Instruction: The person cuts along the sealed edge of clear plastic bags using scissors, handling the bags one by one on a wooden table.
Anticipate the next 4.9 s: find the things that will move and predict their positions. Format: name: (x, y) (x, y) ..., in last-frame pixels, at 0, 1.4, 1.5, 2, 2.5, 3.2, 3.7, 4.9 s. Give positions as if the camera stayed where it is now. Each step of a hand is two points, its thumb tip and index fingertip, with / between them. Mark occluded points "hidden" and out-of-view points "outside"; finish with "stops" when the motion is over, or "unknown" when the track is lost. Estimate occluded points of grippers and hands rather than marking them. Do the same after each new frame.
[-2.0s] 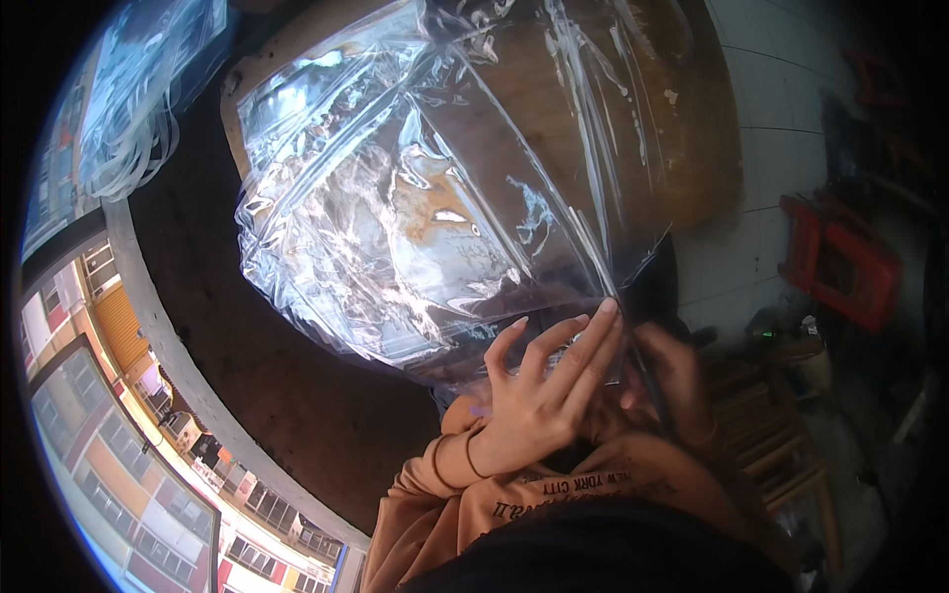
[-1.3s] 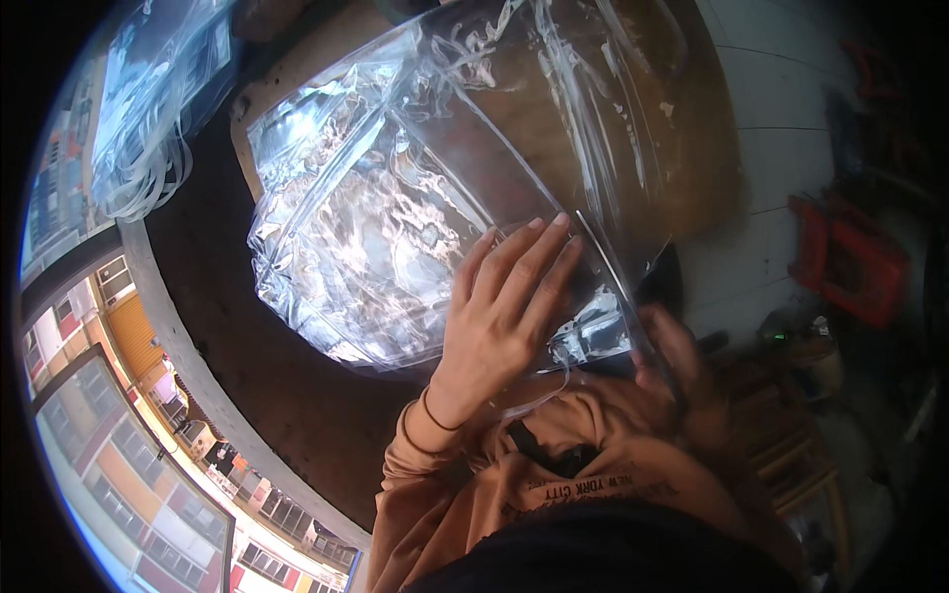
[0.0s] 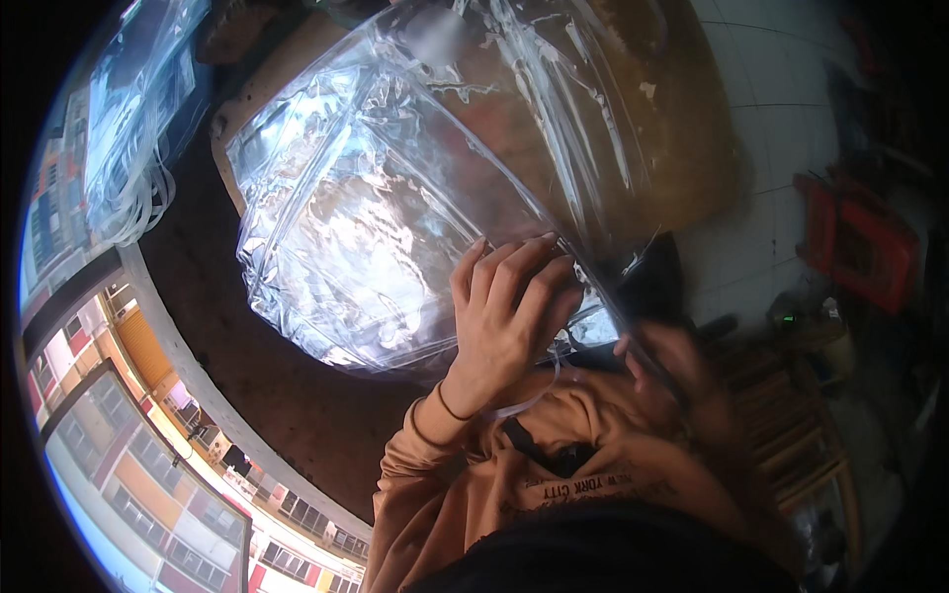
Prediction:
black-handled scissors: (623, 326) (619, 310) (620, 309) (624, 305) (621, 307) (622, 307) (620, 307) (685, 169)
left hand: (562, 292)/(562, 262) (574, 296)/(588, 272) (573, 296)/(589, 272) (574, 299)/(589, 273) (579, 306)/(590, 271) (582, 309)/(589, 270) (583, 307)/(586, 270) (575, 362)/(584, 332)
right hand: (619, 387)/(618, 353) (620, 377)/(614, 319) (618, 378)/(615, 317) (617, 372)/(615, 315) (619, 376)/(613, 310) (618, 365)/(611, 302) (610, 364)/(610, 298) (602, 324)/(591, 314)

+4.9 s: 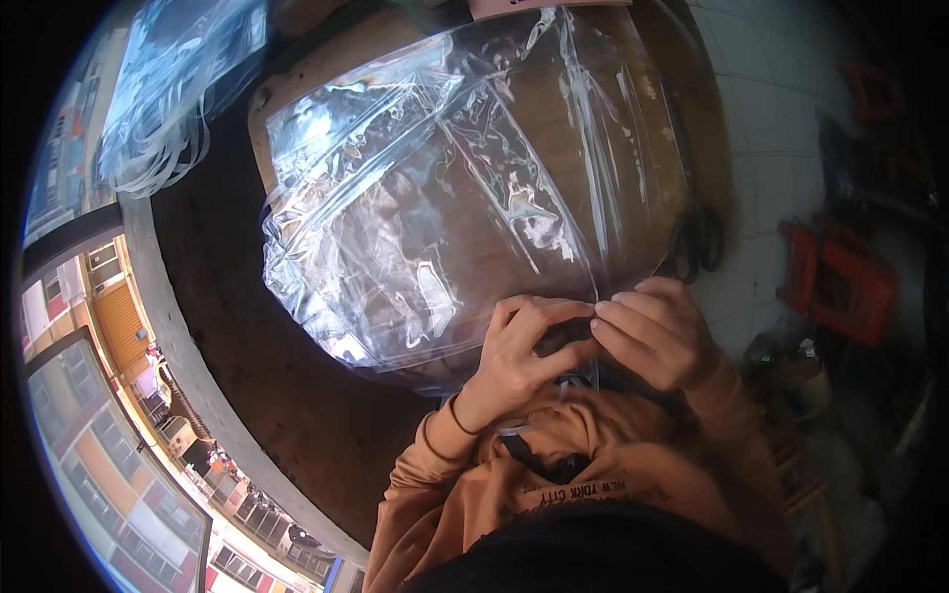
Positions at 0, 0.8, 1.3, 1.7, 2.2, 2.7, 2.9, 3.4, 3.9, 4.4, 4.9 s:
black-handled scissors: (690, 205) (690, 205) (690, 205) (690, 205) (690, 205) (690, 205) (690, 205) (690, 205) (729, 306) (644, 346) (630, 347)
clear plastic bag: (427, 237) (434, 237) (432, 239) (427, 240) (442, 255) (445, 256) (437, 241) stops
left hand: (579, 373)/(591, 344) (581, 375)/(592, 364) (582, 385)/(600, 373) (583, 378)/(608, 365) (518, 228)/(523, 206) (511, 188)/(518, 178) (560, 239)/(572, 224) (591, 309)/(604, 288) (599, 359)/(607, 309) (592, 368)/(614, 351) (604, 369)/(616, 365)
right hand: (609, 336)/(600, 325) (692, 189)/(707, 187) (583, 270)/(590, 239) (564, 255)/(554, 232) (565, 250)/(563, 240) (599, 291)/(603, 273) (604, 297)/(609, 286) (682, 248)/(702, 203) (697, 369)/(700, 301) (637, 404)/(637, 374) (623, 409)/(630, 372)

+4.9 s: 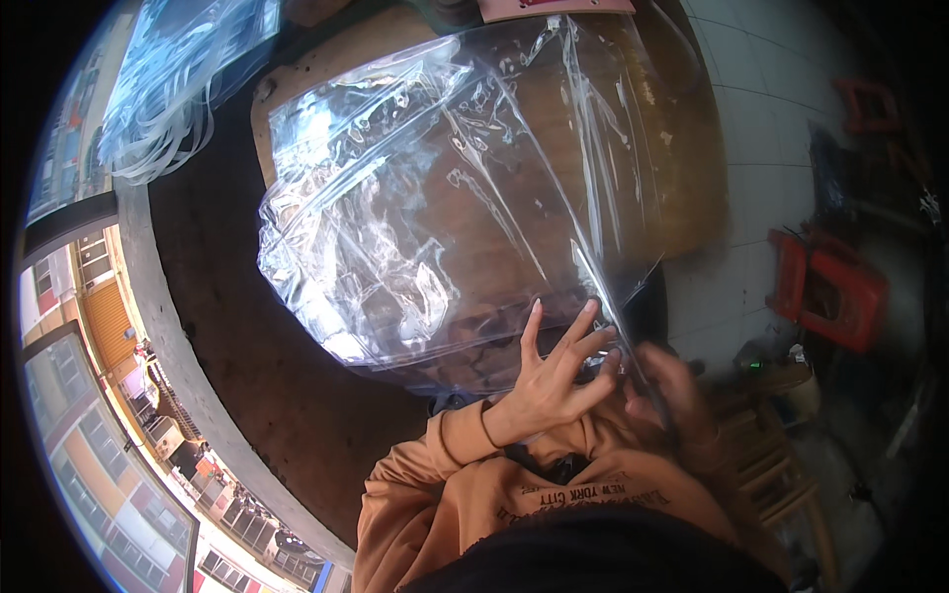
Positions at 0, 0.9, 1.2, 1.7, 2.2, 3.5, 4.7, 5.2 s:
clear plastic bag: (437, 237) (447, 249) (448, 251) (451, 249) (453, 249) (450, 254) stops
left hand: (598, 369)/(611, 364) (621, 396)/(621, 397) (620, 392)/(623, 396) (620, 396)/(623, 397) (619, 396)/(620, 400) (616, 398)/(619, 407) stops
right hand: (619, 407)/(624, 372) (642, 431)/(621, 354) (638, 423)/(622, 357) (626, 404)/(628, 362) (623, 411)/(628, 358) (630, 420)/(631, 365) (624, 396)/(630, 360) (619, 407)/(629, 356)

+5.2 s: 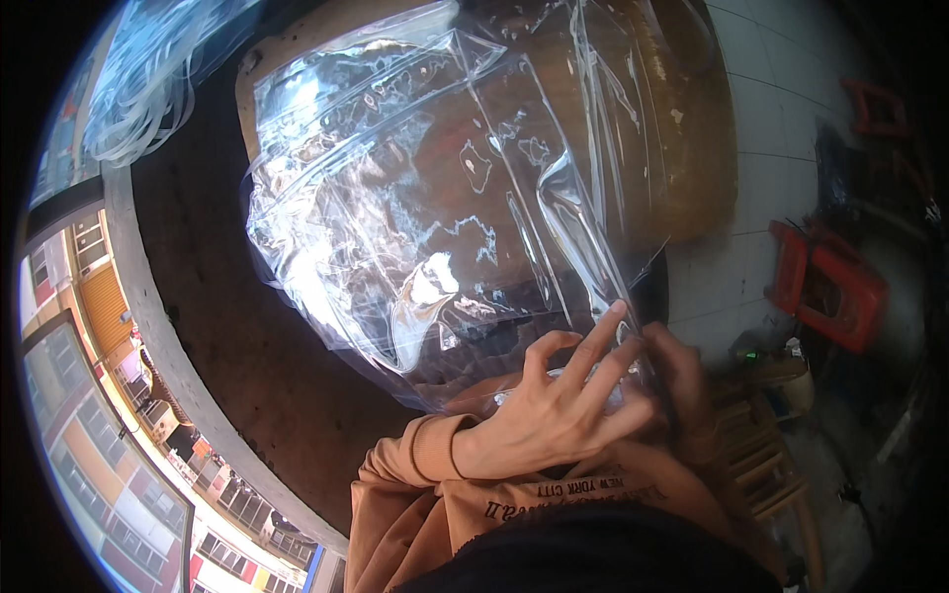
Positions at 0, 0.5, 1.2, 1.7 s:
black-handled scissors: (638, 329) (701, 225) (696, 171) (696, 171)
left hand: (611, 389)/(613, 400) (595, 399)/(587, 399) (559, 428)/(542, 429) (562, 423)/(553, 427)
right hand: (616, 397)/(628, 343) (683, 255)/(717, 217) (627, 343)/(634, 328) (614, 343)/(613, 334)

